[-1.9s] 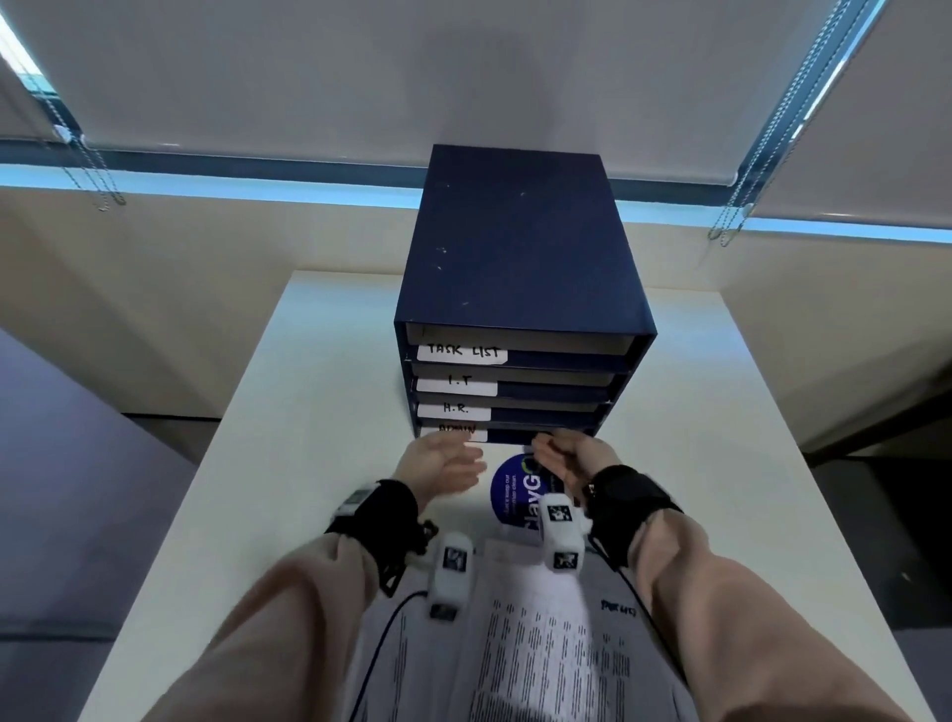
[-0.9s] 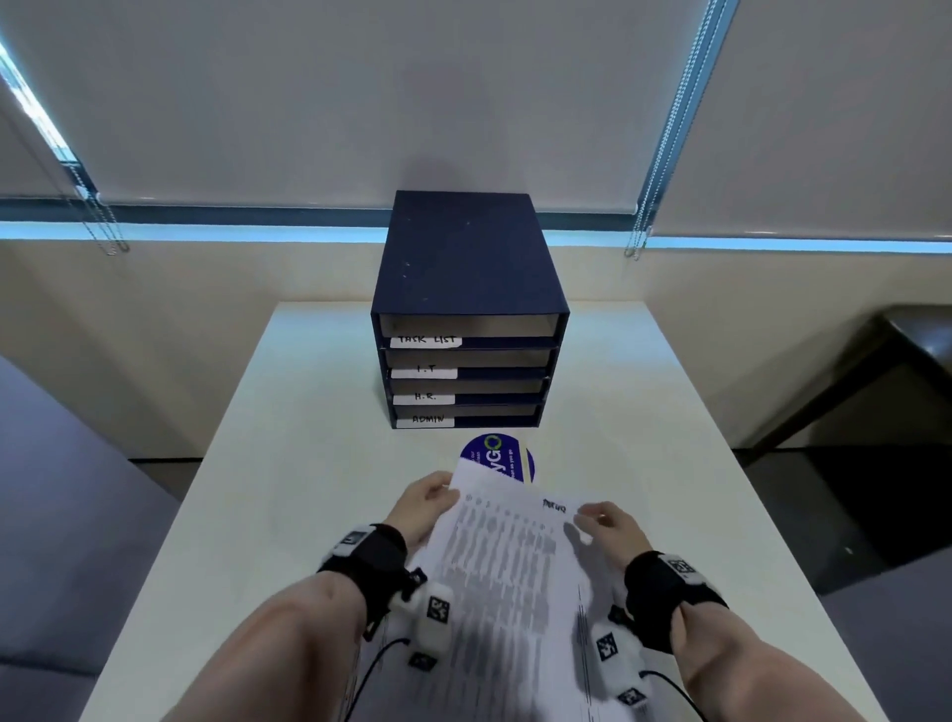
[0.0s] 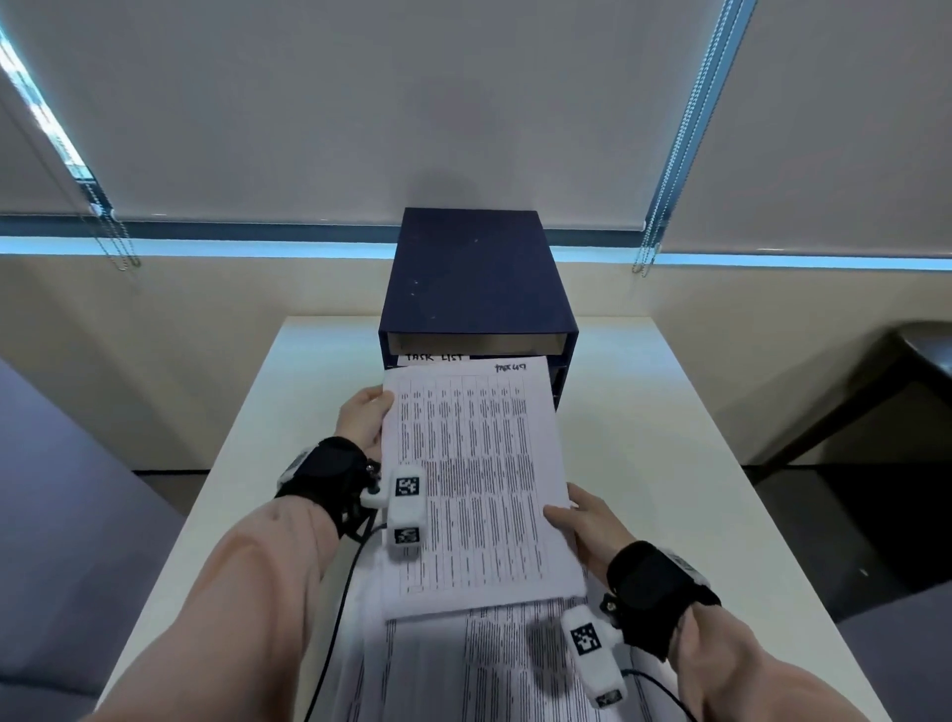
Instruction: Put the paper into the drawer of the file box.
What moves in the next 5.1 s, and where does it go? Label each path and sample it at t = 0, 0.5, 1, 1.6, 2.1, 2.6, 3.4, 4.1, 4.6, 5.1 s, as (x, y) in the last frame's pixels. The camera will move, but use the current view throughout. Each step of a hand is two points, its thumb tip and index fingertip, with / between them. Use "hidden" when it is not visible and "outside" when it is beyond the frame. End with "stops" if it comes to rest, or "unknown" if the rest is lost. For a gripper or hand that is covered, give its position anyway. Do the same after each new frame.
printed sheet marked Task List: (476, 484) (484, 392) hidden hidden hidden hidden hidden hidden hidden hidden
printed sheet marked IT: (513, 662) (513, 662) (513, 662) (513, 662) (472, 561) (469, 549) (474, 407) hidden hidden hidden
printed sheet marked HR: hidden hidden hidden hidden hidden (509, 583) (509, 583) (509, 583) (506, 626) (494, 561)
left hand: (391, 395)/(396, 392) (419, 418)/(430, 410) (423, 362)/(430, 351) (466, 516)/(467, 519) (417, 424)/(430, 423) (404, 421)/(430, 420) (417, 428)/(424, 421) (453, 544)/(450, 533) (459, 528)/(450, 510) (416, 442)/(419, 444)
right hand: (545, 516)/(535, 493) (545, 388)/(540, 386) (528, 351)/(531, 338) (586, 527)/(572, 517) (544, 518)/(557, 502) (544, 531)/(531, 514) (530, 437)/(535, 432) (539, 485)/(527, 487) (566, 560)/(586, 527) (532, 532)/(557, 513)

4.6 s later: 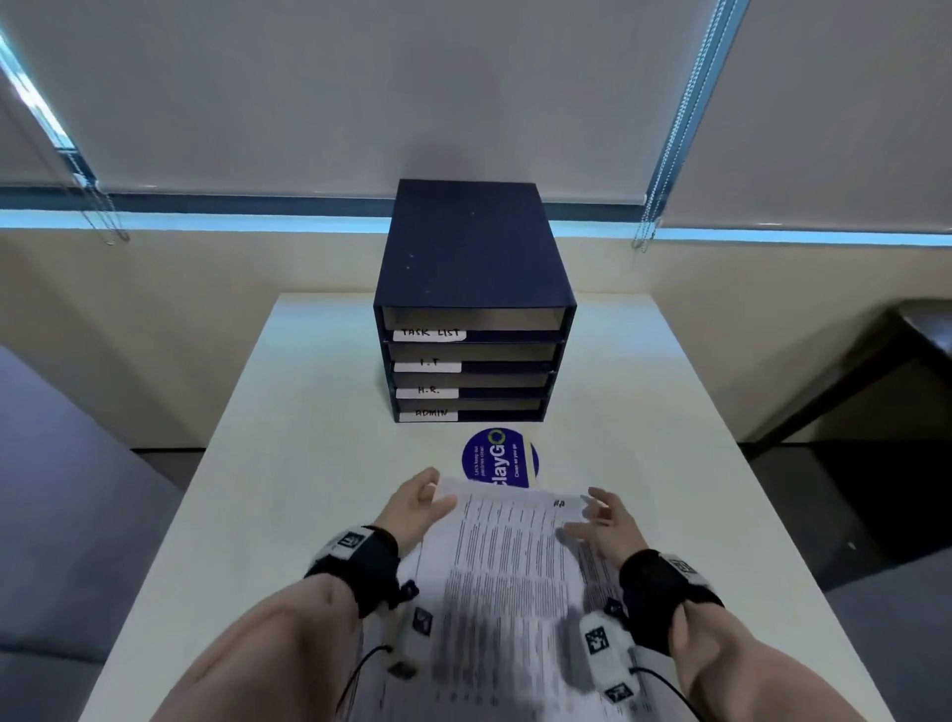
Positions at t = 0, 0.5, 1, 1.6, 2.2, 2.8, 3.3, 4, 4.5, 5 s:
printed sheet marked HR: (503, 595) (491, 533) (481, 515) (471, 410) hidden hidden hidden hidden hidden hidden
printed sheet marked Admin: hidden (497, 609) (497, 609) (497, 609) (497, 609) (497, 609) (498, 575) (488, 557) (486, 482) (481, 449)
left hand: (456, 503)/(448, 485) (413, 418)/(416, 420) (401, 428)/(409, 439) (413, 445)/(426, 441) (443, 433)/(449, 437) (424, 539)/(420, 523) (444, 469)/(437, 468) (410, 435)/(434, 442) (436, 476)/(417, 492) (422, 440)/(428, 441)
right hand: (563, 534)/(582, 501) (529, 505)/(553, 488) (539, 534)/(552, 510) (515, 432)/(535, 428) (514, 399)/(511, 391) (569, 514)/(561, 506) (542, 527)/(544, 505) (535, 517)/(536, 501) (533, 488)/(548, 476) (529, 450)/(535, 447)

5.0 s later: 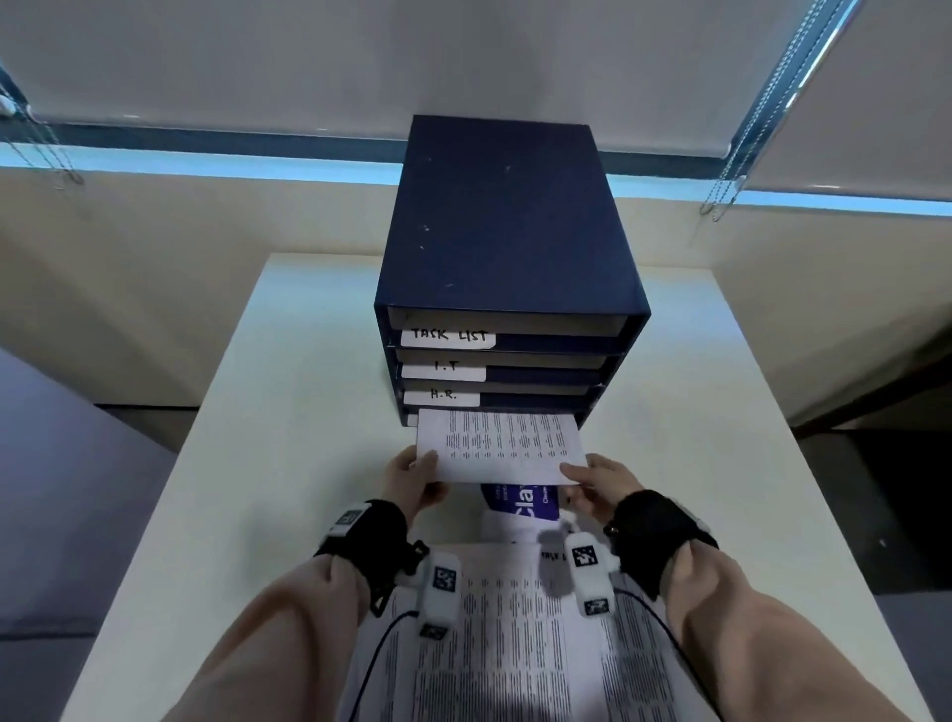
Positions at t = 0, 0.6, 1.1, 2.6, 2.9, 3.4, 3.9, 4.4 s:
printed sheet marked Task List: (498, 640) (498, 640) (485, 643) (496, 388) hidden hidden hidden hidden
printed sheet marked IT: hidden hidden hidden (560, 651) (560, 651) (560, 651) outside outside
left hand: (434, 456)/(440, 461) (439, 564)/(430, 549) (420, 555)/(417, 542) (435, 460)/(443, 453) (443, 352)/(441, 321) (414, 616)/(399, 564) (480, 584)/(462, 561) (429, 568)/(445, 556)
right hand: (563, 474)/(570, 470) (600, 518)/(581, 518) (573, 649)/(603, 647) (586, 465)/(586, 459) (578, 350)/(572, 322) (574, 545)/(559, 541) (625, 607)/(624, 576) (606, 606)/(605, 563)

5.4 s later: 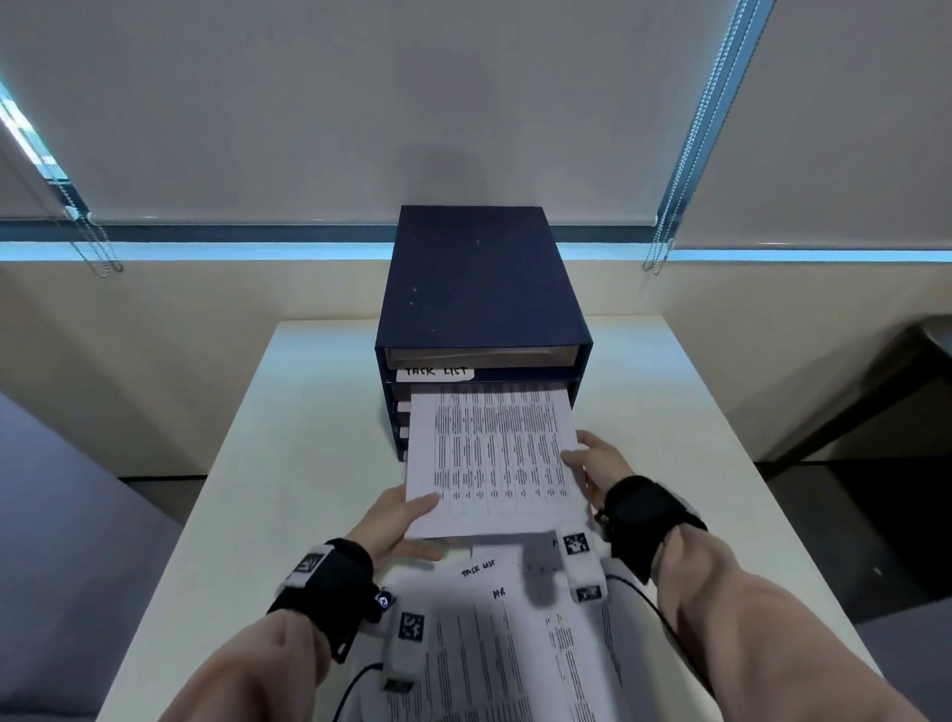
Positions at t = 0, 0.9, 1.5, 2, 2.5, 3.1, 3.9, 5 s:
printed sheet marked HR: (469, 659) (469, 659) (470, 647) (483, 612) (489, 492) hidden hidden hidden
printed sheet marked Admin: hidden hidden outside outside outside outside (517, 695) (478, 588)
left hand: (438, 492)/(446, 485) (411, 619)/(399, 600) (397, 497)/(408, 494) (391, 474)/(403, 472) (430, 505)/(438, 504) (426, 437)/(425, 422) (453, 554)/(451, 550) (411, 496)/(408, 505)
right hand: (565, 461)/(557, 446) (543, 566)/(534, 572) (540, 611)/(541, 593) (561, 600)/(553, 581) (560, 516)/(556, 493) (533, 429)/(535, 419) (581, 617)/(585, 579) (548, 590)/(555, 565)

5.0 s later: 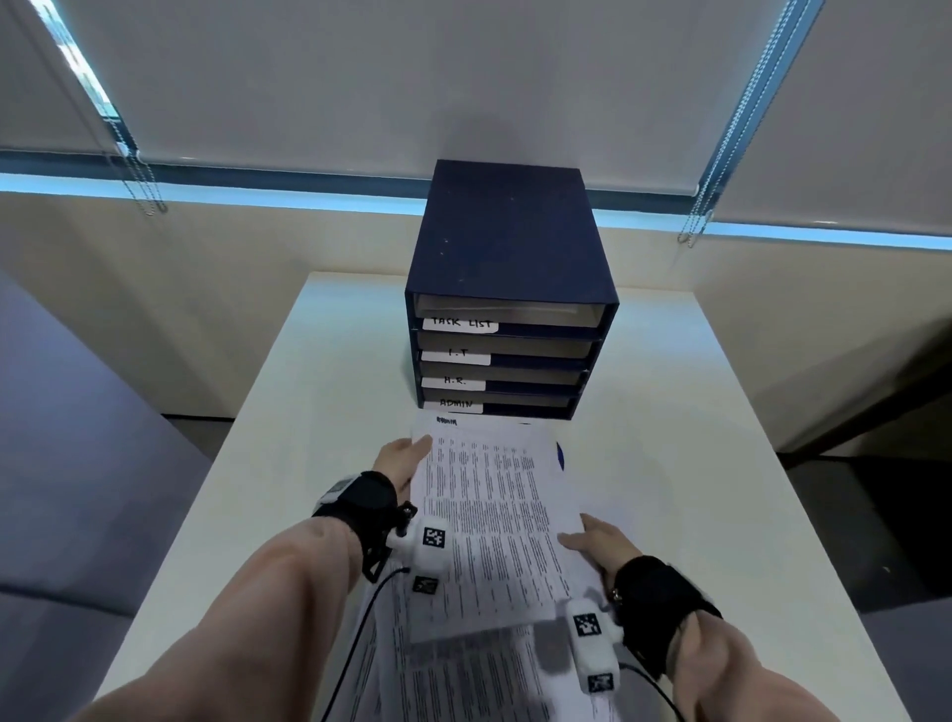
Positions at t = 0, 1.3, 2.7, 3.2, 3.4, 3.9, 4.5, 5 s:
printed sheet marked Task List: (469, 677) (469, 677) (492, 483) (494, 413) (506, 436) (511, 347) hidden hidden
printed sheet marked IT: hidden (550, 556) (550, 556) (550, 556) (550, 556) (550, 556) (550, 556) (541, 597)
left hand: (429, 440)/(426, 450) (418, 511)/(400, 505) (409, 355)/(403, 360) (430, 401)/(437, 392) (442, 417)/(452, 404) (436, 373)/(451, 376) (440, 315)/(450, 313) (482, 509)/(478, 488)
right hand: (553, 537)/(561, 518) (552, 484)/(539, 484) (565, 482)/(563, 457) (578, 419)/(563, 403) (581, 453)/(566, 435) (574, 341)/(565, 348) (556, 317)/(556, 298) (577, 558)/(565, 540)

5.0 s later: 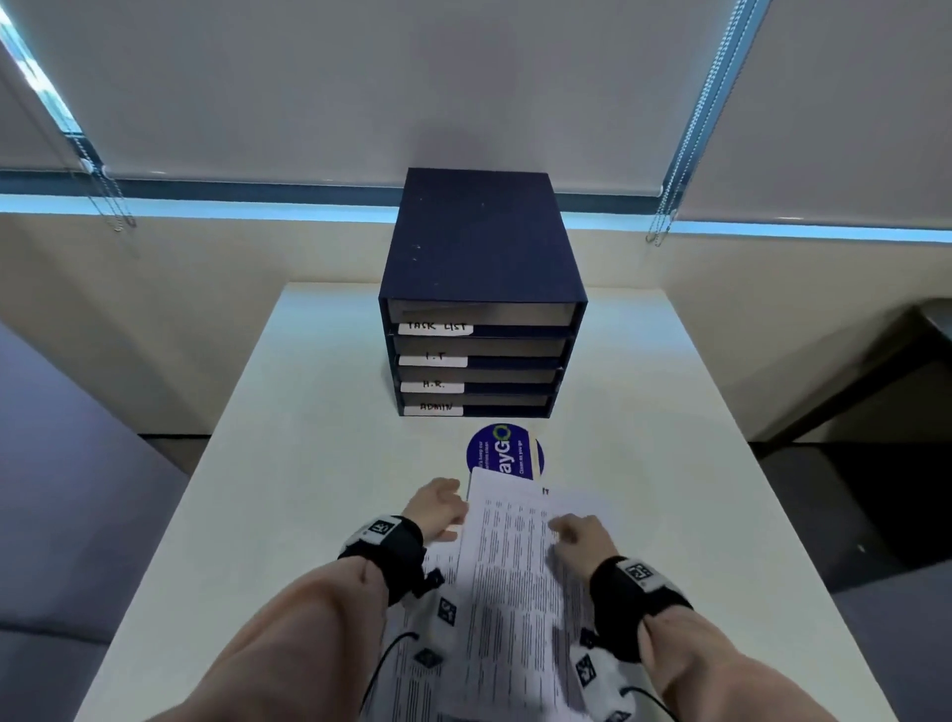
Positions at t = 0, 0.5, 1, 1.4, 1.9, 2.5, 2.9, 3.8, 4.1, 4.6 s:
printed sheet marked IT: (521, 588) (519, 551) (489, 534) (487, 440) (478, 360) hidden hidden hidden hidden hidden
printed sheet marked HR: hidden (473, 624) (473, 624) (473, 624) (473, 624) (473, 624) (473, 624) (458, 560) (472, 538) (480, 438)
left hand: (465, 509)/(461, 489) (467, 449)/(456, 438) (423, 432)/(431, 436) (418, 399)/(421, 405) (421, 407)/(431, 405) (446, 461)/(449, 462) (424, 575)/(412, 542) (408, 432)/(418, 417) (405, 425)/(404, 412) (430, 450)/(433, 447)
right hand: (560, 552)/(548, 536) (575, 517)/(606, 497) (554, 520)/(553, 508) (564, 476)/(557, 461) (537, 399)/(541, 394) (519, 414)/(505, 409) (572, 553)/(558, 546) (543, 498)/(541, 491) (553, 547)/(546, 516) (539, 419)/(535, 407)

